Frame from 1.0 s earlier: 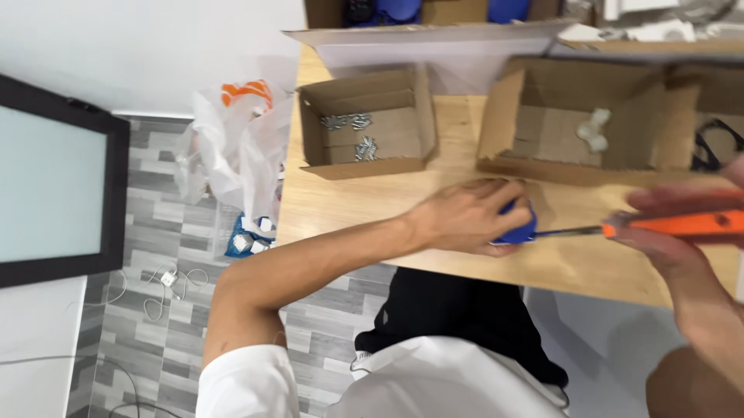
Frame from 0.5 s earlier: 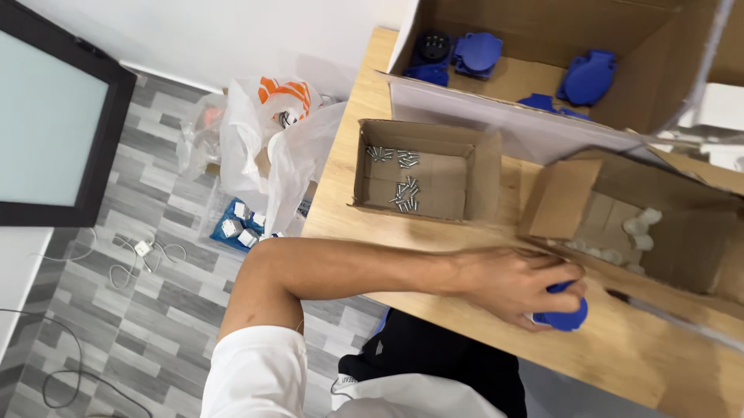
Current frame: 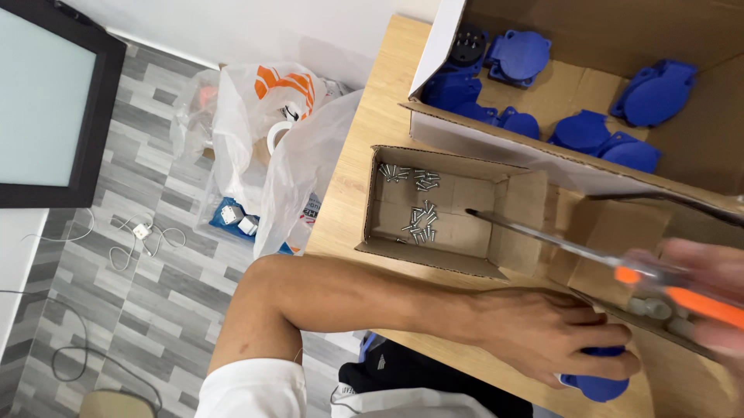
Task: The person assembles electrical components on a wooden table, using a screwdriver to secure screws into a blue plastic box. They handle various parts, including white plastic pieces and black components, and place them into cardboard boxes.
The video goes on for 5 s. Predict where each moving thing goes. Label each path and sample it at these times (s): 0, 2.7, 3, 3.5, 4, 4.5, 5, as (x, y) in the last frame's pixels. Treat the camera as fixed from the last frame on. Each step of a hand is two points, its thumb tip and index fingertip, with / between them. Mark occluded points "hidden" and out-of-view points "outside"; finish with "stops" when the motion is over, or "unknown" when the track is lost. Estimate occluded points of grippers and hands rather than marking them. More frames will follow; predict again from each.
blue lidded socket box: (600, 372) (608, 366) (608, 366) (608, 366) (608, 366) (602, 357) (596, 349)
orange-handled screwdriver: (645, 279) outside outside outside outside outside outside
small silver screw: hidden hidden outside outside (587, 298) (653, 413) outside
right hand: (698, 331)/(667, 261) outside unknown

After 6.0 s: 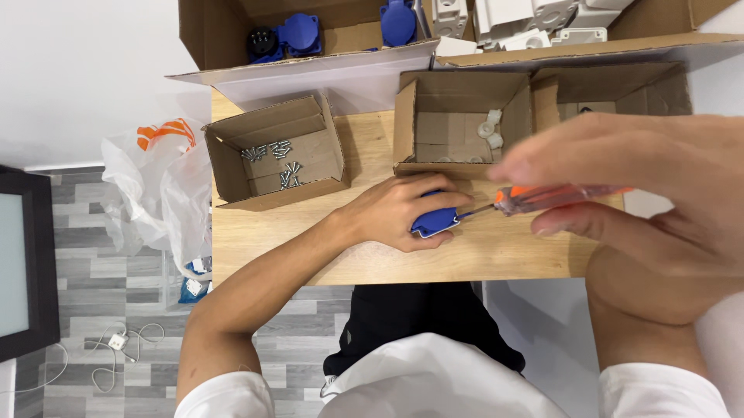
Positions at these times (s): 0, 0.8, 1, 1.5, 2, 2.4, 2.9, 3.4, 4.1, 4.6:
orange-handled screwdriver: (529, 199) (521, 189) (525, 200) (517, 196) (514, 215) (508, 209) (502, 196) (505, 206) (500, 217) (500, 214)
left hand: (454, 240)/(471, 207) (455, 243)/(463, 219) (455, 244)/(462, 218) (456, 242)/(461, 218) (455, 242)/(461, 218) (454, 241)/(460, 219) (454, 241)/(461, 218) (454, 242)/(461, 218) (450, 240)/(461, 218) (457, 242)/(468, 217)
right hand: (545, 227)/(525, 171) (556, 202)/(506, 141) (568, 213)/(524, 162) (567, 204)/(519, 162) (524, 264)/(507, 203) (550, 202)/(516, 191) (554, 203)/(502, 159) (528, 253)/(499, 178) (546, 213)/(497, 216) (531, 227)/(488, 194)

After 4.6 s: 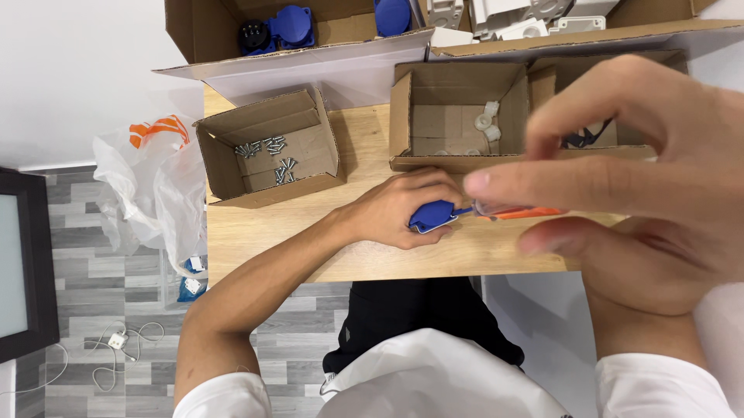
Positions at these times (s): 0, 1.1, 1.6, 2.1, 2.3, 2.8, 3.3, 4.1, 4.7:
orange-handled screwdriver: (500, 210) (494, 208) (533, 182) (498, 205) (503, 203) (495, 211) (493, 215) (484, 212) (503, 209)
right hand: (532, 223)/(487, 190) (554, 197)/(481, 186) (520, 245)/(479, 206) (517, 247)/(509, 203) (525, 259)/(498, 197) (504, 244)/(496, 201) (515, 225)/(500, 215) (500, 242)/(473, 199) (493, 233)/(501, 199)

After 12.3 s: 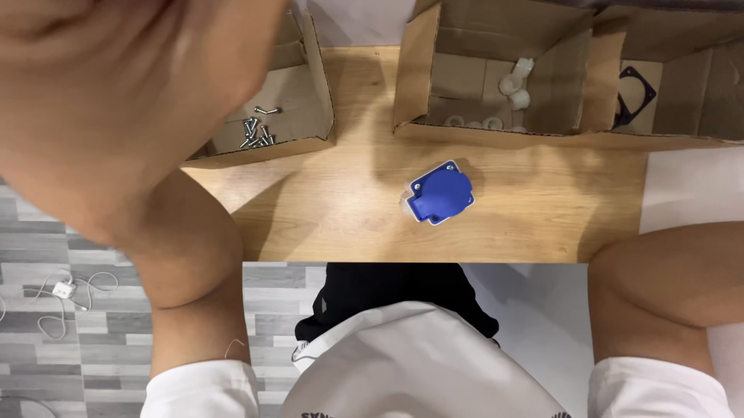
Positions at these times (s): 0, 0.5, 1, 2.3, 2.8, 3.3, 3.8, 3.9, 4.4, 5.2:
blue lidded socket box: (441, 194) (441, 194) (441, 194) (426, 199) (429, 198) (428, 198) (429, 198) (430, 199) (429, 199) (423, 197)
orange-handled screwdriver: hidden hidden (584, 229) (527, 302) (540, 267) (520, 267) (517, 267) (508, 262) (514, 260) (509, 294)
small silver screw: hidden hidden (435, 222) (434, 263) (434, 264) (434, 252) (436, 263) (433, 256) (433, 250) (440, 274)
left hand: (309, 156)/(254, 84) (430, 51)/outside (437, 175)/(507, 158) (434, 229)/(465, 207) (438, 232)/(466, 204) (441, 233)/(465, 205) (439, 233)/(459, 206) (442, 232)/(464, 208) (439, 231)/(465, 204) (436, 230)/(461, 199)

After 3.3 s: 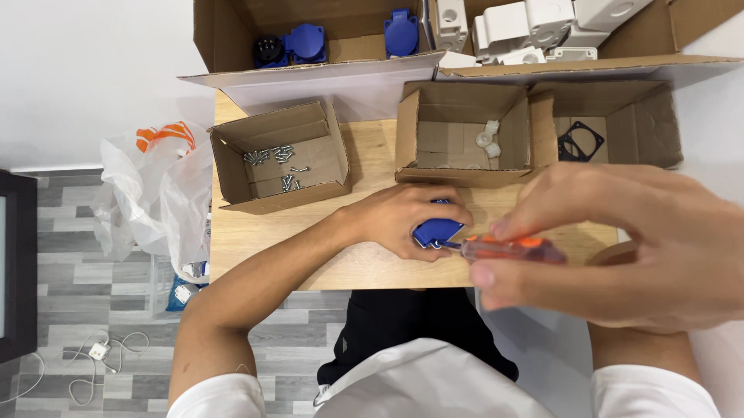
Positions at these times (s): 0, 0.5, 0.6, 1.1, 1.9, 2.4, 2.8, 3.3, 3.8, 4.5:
orange-handled screwdriver: (498, 248) (491, 242) (488, 244) (495, 246) (483, 252) (509, 235) (504, 228) (497, 234) (494, 237) (484, 239)
right hand: (489, 286)/(500, 245) (511, 260)/(470, 272) (480, 282)/(468, 268) (504, 295)/(497, 247) (516, 283)/(459, 238) (486, 300)/(465, 246) (468, 267)/(479, 241) (472, 264)/(490, 245) (460, 269)/(473, 248) (471, 291)/(459, 232)

